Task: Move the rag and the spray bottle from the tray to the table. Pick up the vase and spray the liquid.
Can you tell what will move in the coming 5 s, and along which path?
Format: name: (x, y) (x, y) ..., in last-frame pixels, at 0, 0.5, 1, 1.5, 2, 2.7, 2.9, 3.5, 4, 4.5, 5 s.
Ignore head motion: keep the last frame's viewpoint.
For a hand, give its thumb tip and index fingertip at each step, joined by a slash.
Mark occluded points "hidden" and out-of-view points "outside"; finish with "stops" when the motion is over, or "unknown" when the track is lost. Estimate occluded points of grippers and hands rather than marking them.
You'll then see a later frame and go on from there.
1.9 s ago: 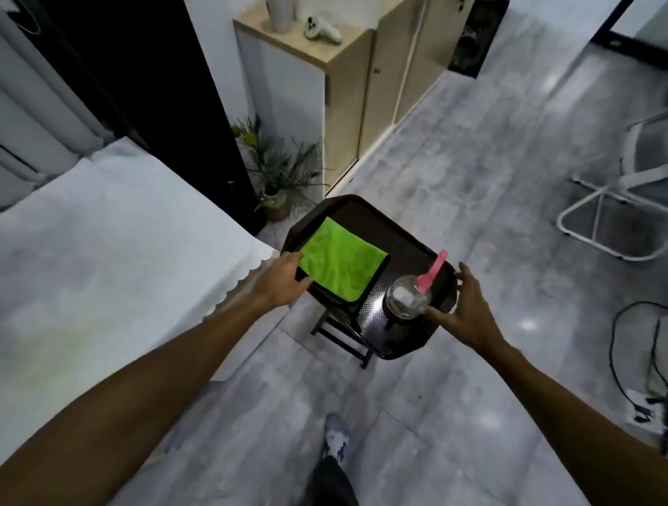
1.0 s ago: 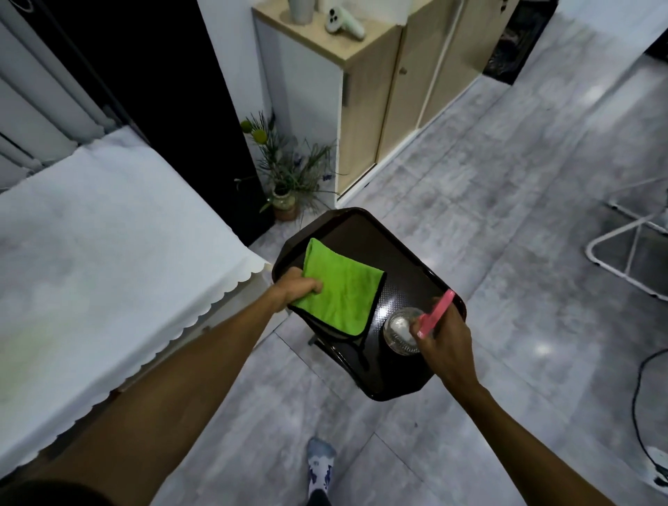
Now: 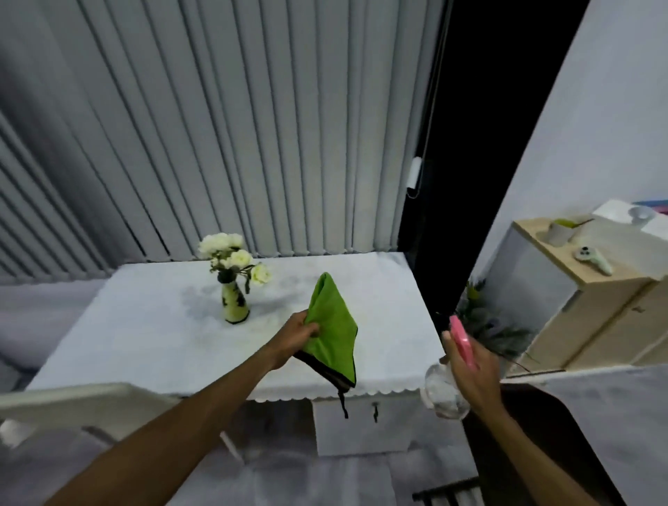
green rag with black trim: (332, 334) (220, 340) (231, 352) (270, 342) stops
clear spray bottle with pink trigger: (449, 384) (295, 356) (269, 340) (313, 331) (296, 315) (272, 288) (249, 259) (241, 237) (254, 248) (269, 264) (255, 227)
blue-patterned vase with white roses: (234, 300) (234, 300) (234, 300) (234, 300) (231, 303) (227, 265) (215, 239) (191, 211) (187, 206) (182, 205) (194, 217)
left hand: (313, 333)/(327, 320) (203, 341)/(215, 327) (213, 347)/(223, 332) (223, 327)/(214, 328) (228, 284)/(221, 276) (213, 229)/(209, 226) (206, 197)/(203, 194) (175, 164)/(176, 168) (173, 160)/(173, 164) (172, 159)/(170, 163) (183, 171)/(187, 179)
right hand: (445, 333)/(446, 337) (286, 305)/(285, 297) (263, 294)/(259, 292) (307, 290)/(305, 282) (288, 277)/(286, 272) (259, 247)/(252, 245) (230, 205)/(231, 219) (210, 173)/(217, 197) (217, 187)/(228, 211) (229, 208)/(239, 230) (234, 160)/(228, 174)

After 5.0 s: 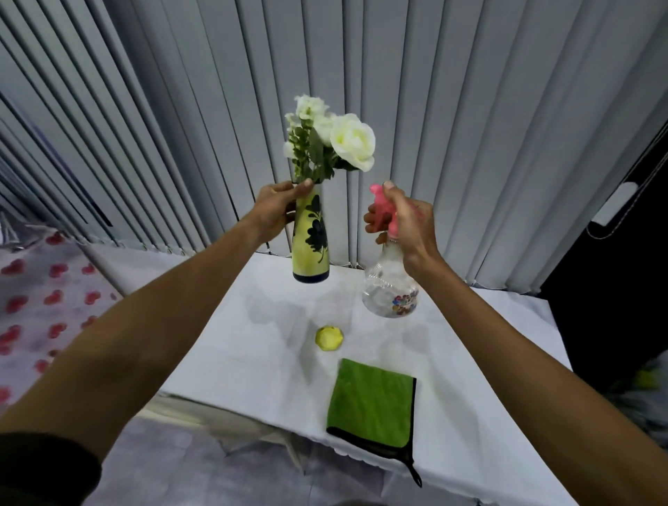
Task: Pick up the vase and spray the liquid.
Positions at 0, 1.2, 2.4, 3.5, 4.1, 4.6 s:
clear spray bottle with pink trigger: (390, 273) (443, 338) (461, 295) (475, 385) (477, 392) (477, 392)
blue-patterned vase with white roses: (310, 234) (307, 221) (314, 227) (339, 293) (346, 300) (330, 306)
left hand: (313, 186)/(313, 192) (293, 167)/(310, 174) (307, 167)/(326, 174) (339, 245)/(349, 247) (347, 254)/(356, 252) (327, 256)/(339, 255)
right hand: (387, 184)/(371, 200) (408, 259)/(393, 268) (427, 220)/(411, 240) (472, 346)/(482, 373) (461, 385)/(492, 410) (395, 399)/(414, 409)

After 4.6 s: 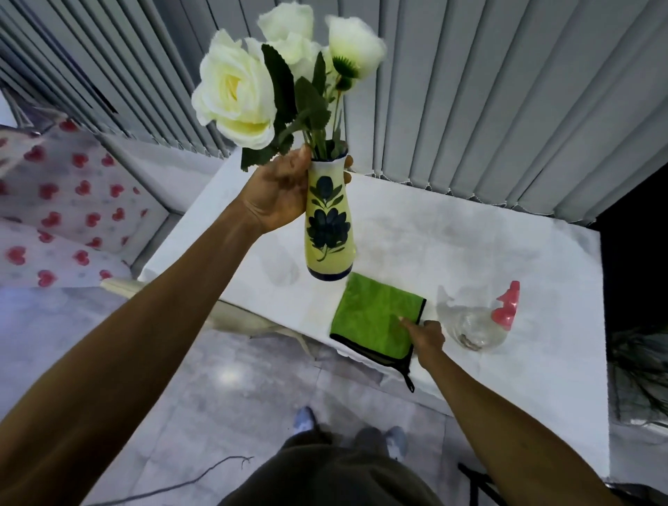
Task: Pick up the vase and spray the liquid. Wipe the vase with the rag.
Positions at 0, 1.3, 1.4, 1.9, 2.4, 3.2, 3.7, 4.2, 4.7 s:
green rag with black trim: (376, 318) (378, 138) (375, 134) (369, 172) (386, 224) (574, 217) (447, 105) (374, 230) (433, 130)
blue-patterned vase with white roses: (329, 219) (353, 192) (356, 190) (365, 181) (397, 152) (407, 168) (396, 167) (401, 150) (397, 174)
left hand: (324, 154)/(346, 155) (343, 115)/(377, 122) (350, 104)/(383, 119) (377, 79)/(403, 116) (393, 59)/(422, 89) (412, 37)/(448, 61) (422, 31)/(463, 63) (399, 43)/(434, 68) (406, 48)/(443, 78)
right hand: (398, 318)/(417, 328) (369, 143)/(367, 135) (359, 148)/(392, 114) (342, 233)/(340, 167) (368, 272)/(359, 230) (594, 199)/(551, 195) (397, 194)/(459, 95) (370, 251)/(370, 227) (432, 116)/(425, 92)

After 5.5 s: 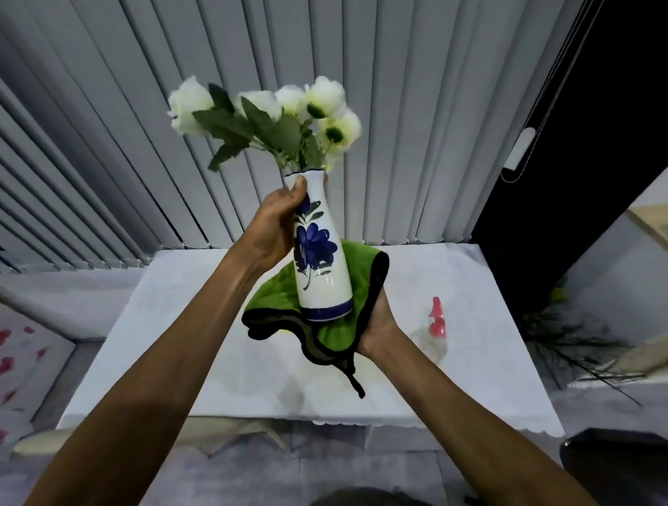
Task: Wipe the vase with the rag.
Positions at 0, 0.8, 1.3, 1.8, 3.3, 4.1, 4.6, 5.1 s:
green rag with black trim: (339, 318) (305, 202) (312, 299) (302, 201) (344, 288) (334, 301) (362, 290) (353, 356)
blue-patterned vase with white roses: (318, 248) (305, 233) (300, 231) (305, 241) (334, 294) (329, 233) (334, 294) (330, 288)
left hand: (302, 182)/(329, 187) (285, 166)/(308, 176) (266, 159)/(291, 175) (284, 179)/(305, 184) (336, 234)/(335, 243) (322, 253)/(330, 255) (326, 229)/(341, 245) (322, 221)/(336, 238)
right hand: (348, 254)/(311, 261) (302, 214)/(318, 167) (305, 345)/(287, 305) (300, 203)/(313, 159) (350, 270)/(338, 261) (342, 315)/(341, 272) (348, 248)/(330, 269) (356, 301)/(332, 312)

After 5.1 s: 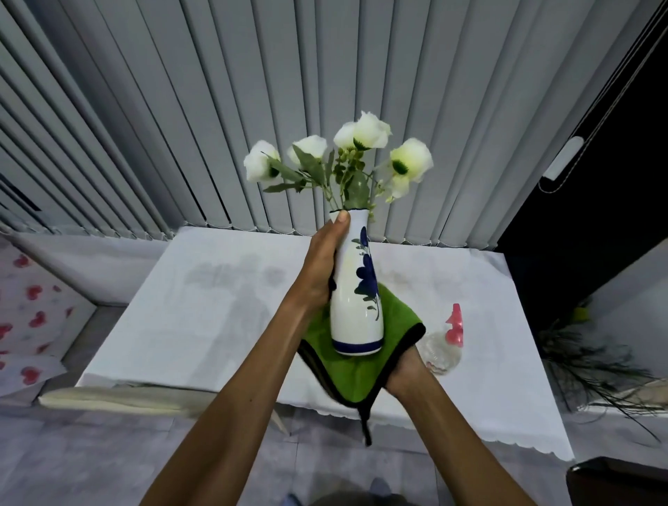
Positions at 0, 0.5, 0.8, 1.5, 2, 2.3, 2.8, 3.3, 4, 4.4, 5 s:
green rag with black trim: (371, 355) (359, 262) (352, 307) (348, 256) (347, 346) (355, 344) (396, 316) (346, 304) (359, 244) (358, 346) (344, 348)
blue-patterned vase with white roses: (355, 284) (343, 273) (343, 256) (333, 261) (344, 270) (351, 268) (349, 272) (350, 239) (344, 266) (348, 269) (352, 270)
left hand: (355, 216)/(365, 234) (357, 219)/(340, 230) (351, 212)/(336, 218) (348, 216)/(343, 219) (344, 206)/(347, 216) (344, 204)/(354, 216) (349, 201)/(354, 200) (351, 211)/(350, 231) (351, 196)/(352, 209) (353, 201)/(353, 214) (359, 208)/(362, 208)
right hand: (379, 299)/(353, 308) (340, 267)/(370, 228) (337, 353)/(325, 321) (344, 255)/(358, 219) (360, 287)/(337, 297) (373, 289)/(349, 288) (422, 283)/(395, 284) (343, 355)/(339, 310) (370, 209)/(346, 218) (355, 283)/(337, 287) (359, 305)/(340, 295)

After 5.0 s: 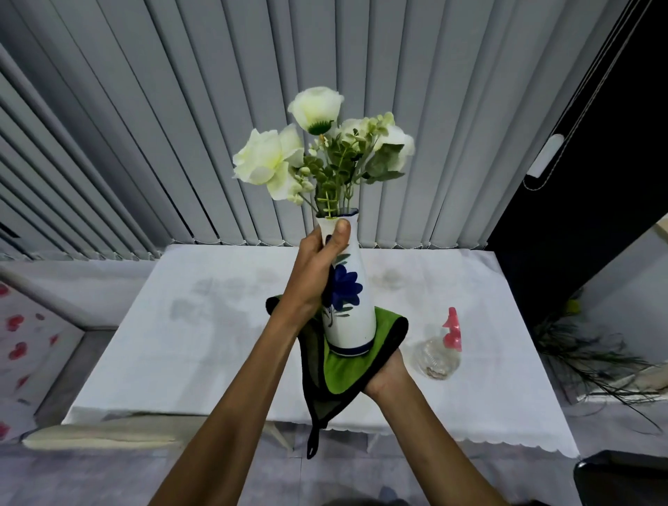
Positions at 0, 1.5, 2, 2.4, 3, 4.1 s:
green rag with black trim: (342, 365) (328, 291) (379, 262) (382, 345) (367, 391) (351, 301)
blue-patterned vase with white roses: (345, 285) (343, 215) (350, 286) (352, 291) (340, 329) (331, 316)
left hand: (348, 222)/(351, 220) (289, 209)/(281, 200) (345, 222)/(355, 230) (340, 224)/(361, 239) (349, 266)/(347, 265) (346, 252)/(349, 261)
right hand: (354, 318)/(334, 310) (332, 302)/(341, 252) (360, 246)/(344, 251) (350, 337)/(351, 315) (358, 369)/(351, 358) (352, 284)/(360, 245)

